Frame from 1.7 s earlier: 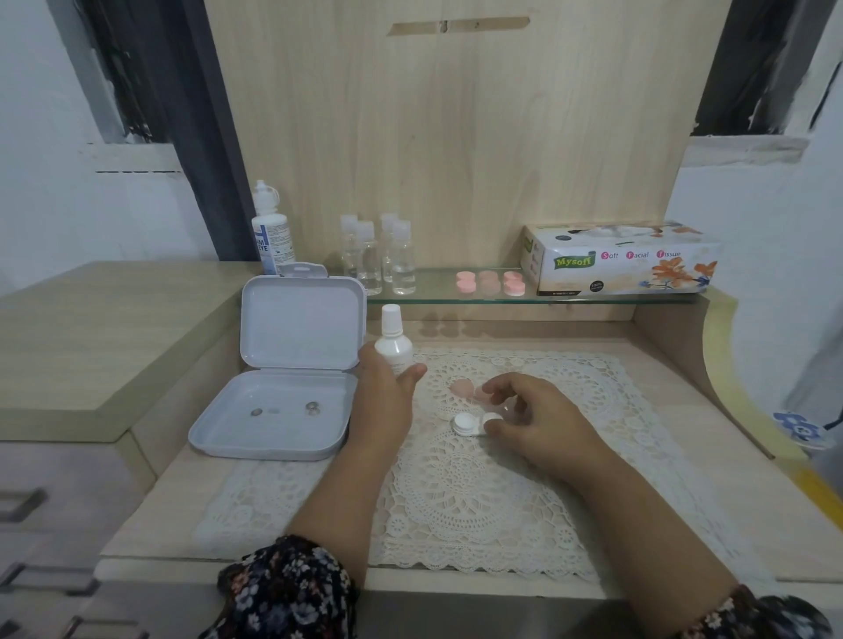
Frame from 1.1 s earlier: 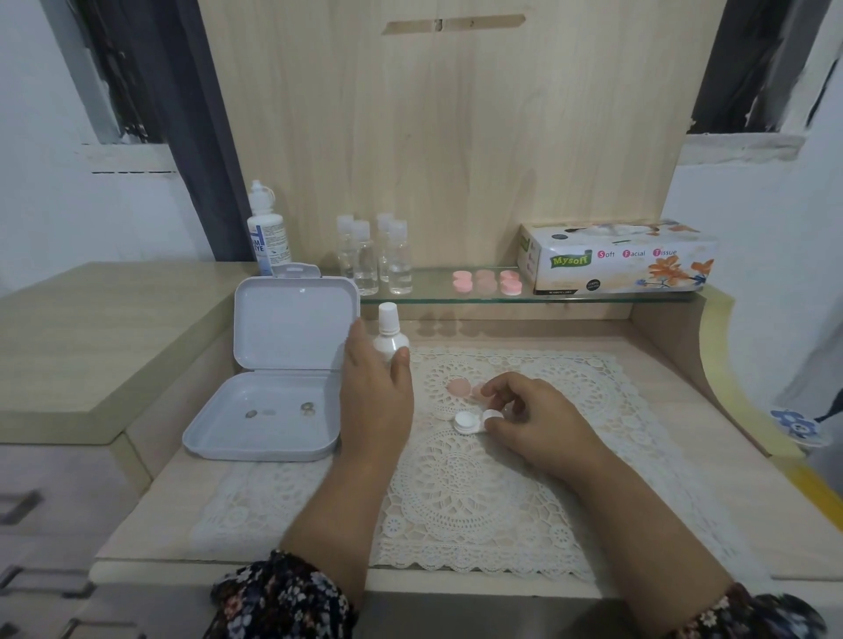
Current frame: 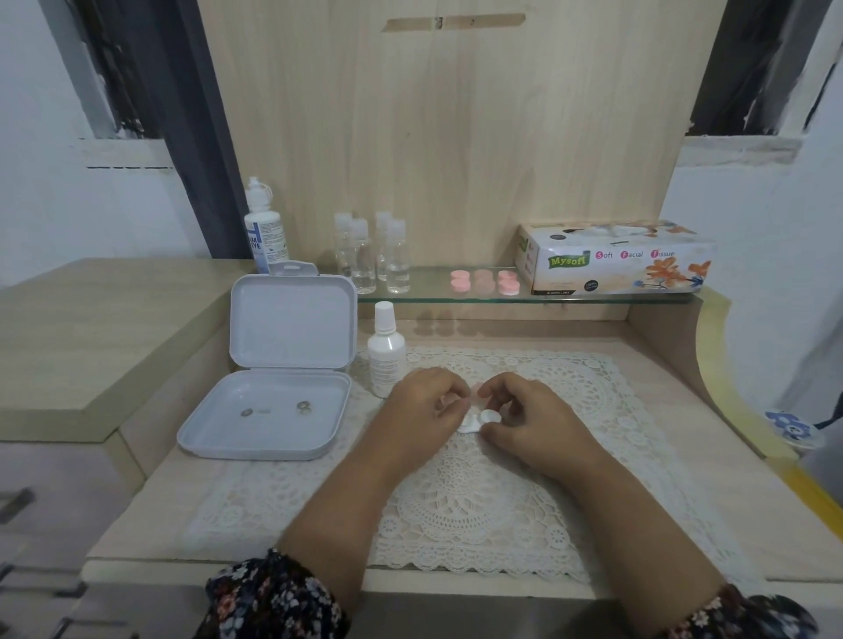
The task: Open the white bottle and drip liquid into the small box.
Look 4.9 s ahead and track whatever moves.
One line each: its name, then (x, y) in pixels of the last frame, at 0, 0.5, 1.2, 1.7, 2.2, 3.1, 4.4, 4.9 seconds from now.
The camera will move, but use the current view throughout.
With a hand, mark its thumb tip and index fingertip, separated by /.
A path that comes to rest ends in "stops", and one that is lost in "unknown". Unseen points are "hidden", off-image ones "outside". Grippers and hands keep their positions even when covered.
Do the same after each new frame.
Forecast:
left hand: (463, 396)/(470, 392) (483, 416)/(476, 403) (466, 419)/(482, 386) (477, 421)/(468, 368) (481, 417)/(468, 405) stops
right hand: (484, 423)/(476, 398) (479, 421)/(478, 394) (483, 423)/(479, 393) (483, 425)/(479, 394) (481, 424)/(478, 394) (484, 422)/(482, 400) (482, 414)/(474, 394) (477, 417)/(475, 376)

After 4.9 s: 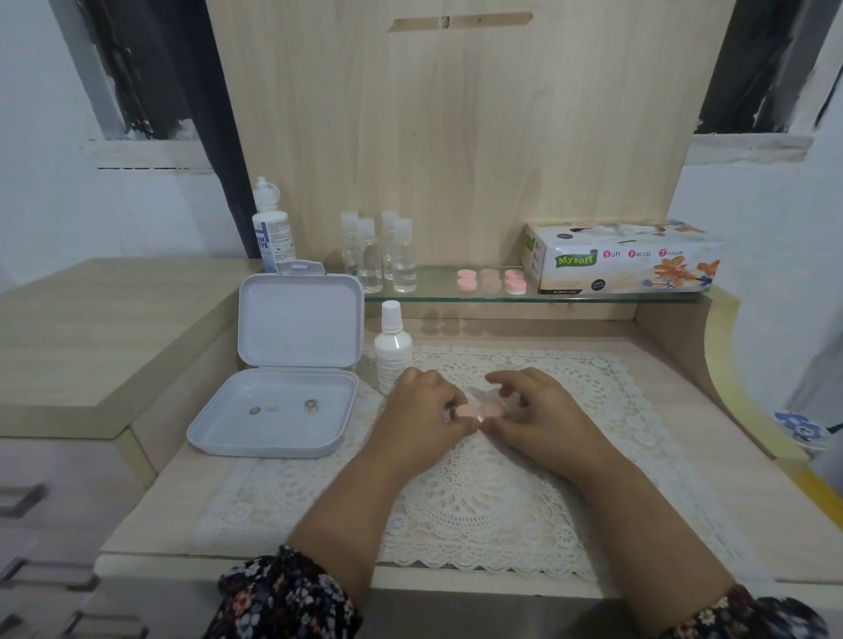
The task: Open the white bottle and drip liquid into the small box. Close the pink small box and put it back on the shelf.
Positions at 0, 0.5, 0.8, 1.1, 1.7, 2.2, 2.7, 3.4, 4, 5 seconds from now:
white contact lens case base: (479, 418) (480, 420) (480, 418) (481, 420) (480, 420) (480, 419) (480, 418) (480, 406) (458, 300) (439, 286)
peach lens case cap: (468, 410) (467, 410) (467, 411) (466, 411) (467, 410) (467, 411) (467, 410) (471, 397) (453, 290) (439, 275)
peach lens case cap: (493, 410) (492, 412) (493, 411) (491, 413) (492, 412) (492, 412) (492, 412) (495, 405) (463, 301) (438, 284)
left hand: (482, 415)/(472, 404) (483, 414)/(474, 403) (483, 413)/(474, 401) (482, 414)/(474, 402) (482, 414)/(475, 400) (482, 413)/(473, 402) (482, 412)/(476, 399) (435, 372)/(443, 375) (385, 361)/(386, 386) (385, 363)/(384, 385)
right hand: (483, 416)/(481, 375) (482, 414)/(481, 357) (474, 414)/(483, 362) (494, 412)/(491, 344) (482, 409)/(476, 397) (482, 407)/(478, 391) (483, 405)/(477, 396) (488, 404)/(485, 398) (453, 296)/(468, 290) (463, 272)/(491, 277)

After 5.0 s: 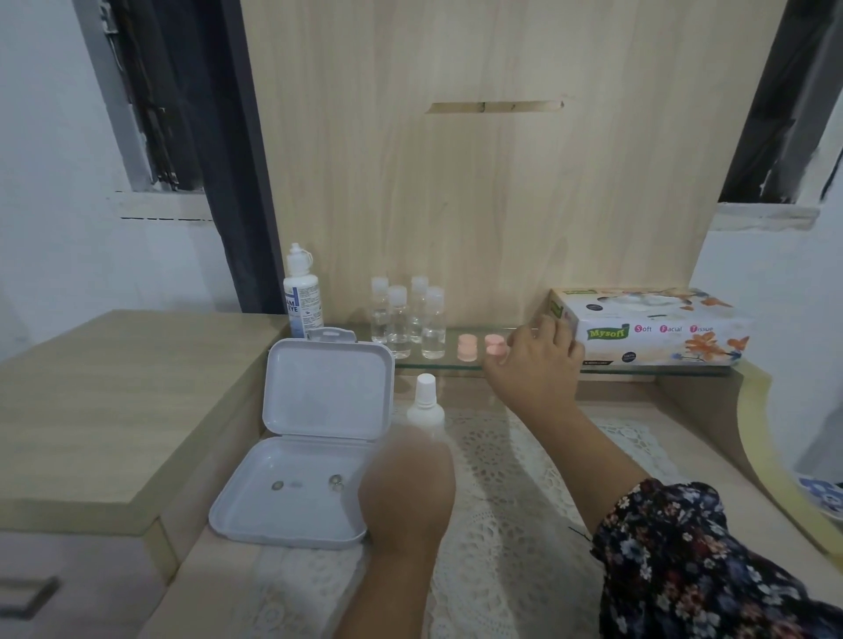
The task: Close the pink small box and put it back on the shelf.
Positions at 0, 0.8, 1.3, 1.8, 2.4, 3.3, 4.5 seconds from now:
clear contact lens case base: (497, 350) (509, 380) (518, 494) stops
pink lens case cap: (494, 340) (501, 370) (508, 489) (507, 484) (511, 482) (508, 487) (501, 461)
pink lens case cap: (497, 349) (518, 382) (533, 494) stops
left hand: (422, 443)/(422, 468) (427, 446)/(427, 467) (491, 471)/(502, 446) (513, 479)/(509, 472) (512, 478)/(515, 466) (509, 483)/(518, 441) (499, 463)/(507, 460)
right hand: (498, 345)/(520, 345) (515, 390)/(518, 378) (526, 496)/(517, 484) (525, 487)/(517, 466) (526, 481)/(513, 466) (527, 484)/(515, 462) (532, 482)/(523, 471)

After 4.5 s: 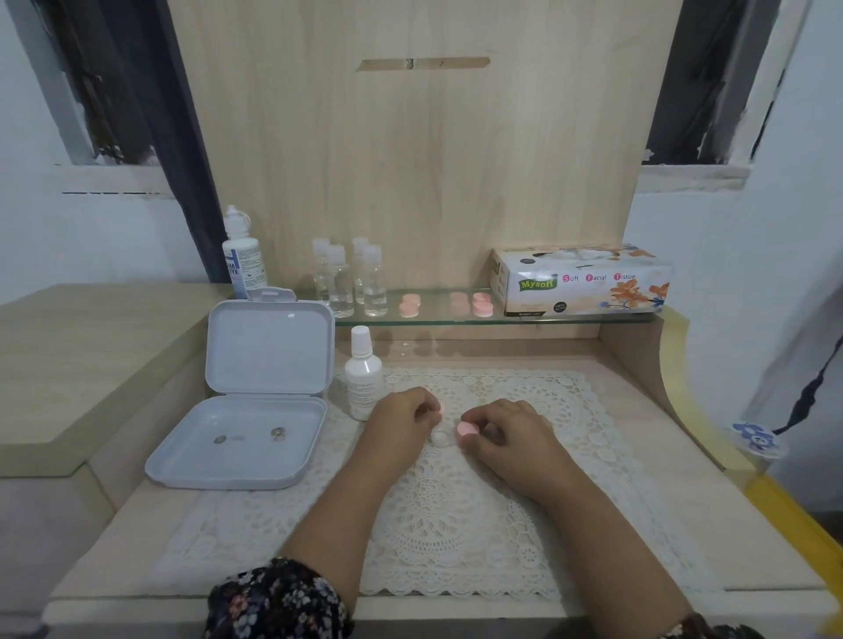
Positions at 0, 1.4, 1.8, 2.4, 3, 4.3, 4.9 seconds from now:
clear contact lens case base: (452, 435) (455, 436) (456, 436) (448, 437) (445, 433) (277, 412) (422, 423)
pink lens case cap: (466, 428) (469, 432) (470, 429) (477, 415) stops
left hand: (435, 409)/(443, 406) (451, 440)/(444, 429) (453, 439)/(445, 429) (455, 442)/(442, 429) (444, 432)/(434, 421) (232, 439)/(251, 426) (434, 429)/(420, 412)
right hand: (463, 422)/(457, 415) (438, 453)/(452, 412) (454, 434)/(453, 415) (473, 411)/(471, 412) (498, 408)/(492, 409) (454, 401)/(443, 405) (498, 399)/(487, 404)

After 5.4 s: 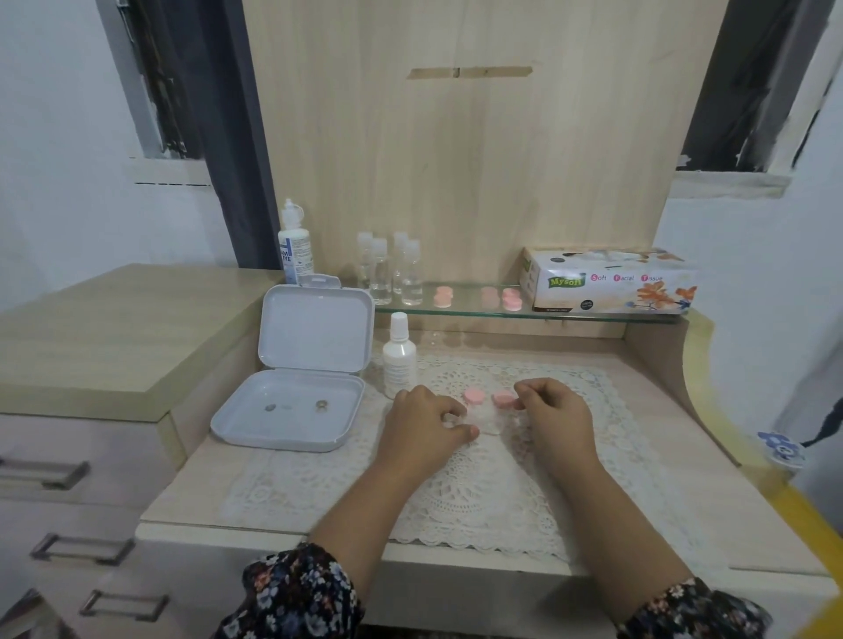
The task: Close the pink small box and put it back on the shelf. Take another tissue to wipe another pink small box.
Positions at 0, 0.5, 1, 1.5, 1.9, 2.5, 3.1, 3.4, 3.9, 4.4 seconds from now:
white tissue: hidden hidden (575, 262) (574, 265) (578, 265) (637, 204) (441, 367) (465, 408) (472, 414) (472, 419)
left hand: (479, 423)/(467, 404) (482, 351)/(476, 373) (555, 253)/(550, 274) (552, 253)/(548, 273) (551, 252)/(549, 271) (562, 259)/(563, 276) (434, 347)/(429, 348) (447, 420)/(460, 412) (471, 411)/(474, 401) (465, 422)/(470, 419)
right hand: (519, 387)/(510, 390) (565, 324)/(555, 330) (603, 273)/(594, 269) (594, 272)/(591, 274) (606, 259)/(603, 265) (681, 194)/(665, 194) (503, 377)/(501, 369) (476, 426)/(482, 396) (479, 424)/(483, 408) (476, 425)/(480, 409)

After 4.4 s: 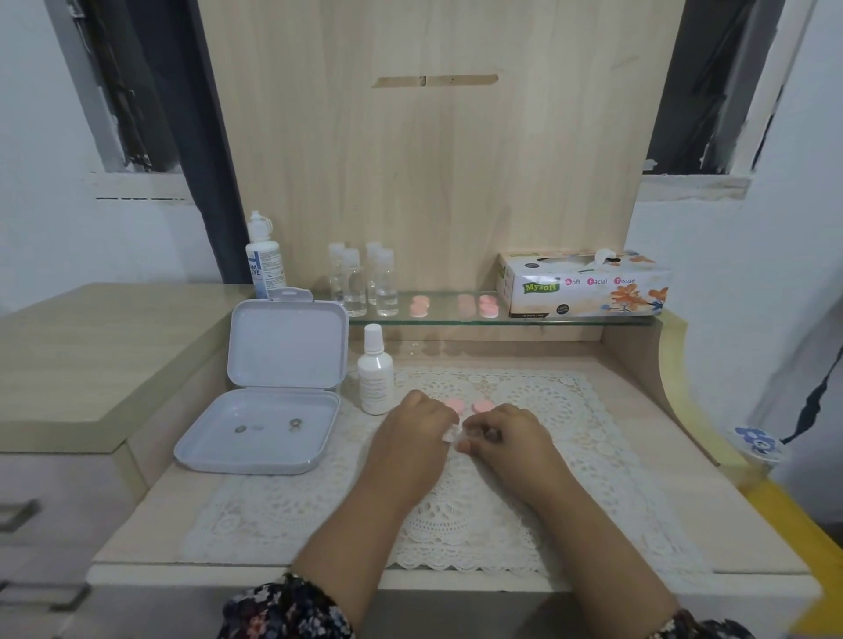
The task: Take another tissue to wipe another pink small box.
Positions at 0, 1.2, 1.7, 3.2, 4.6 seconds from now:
white tissue: (452, 431) (453, 428) (442, 407) (450, 424) (419, 404)
left hand: (445, 435)/(449, 431) (454, 424)/(461, 400) (421, 411)/(448, 391) (445, 418)/(448, 410) (427, 398)/(428, 392)

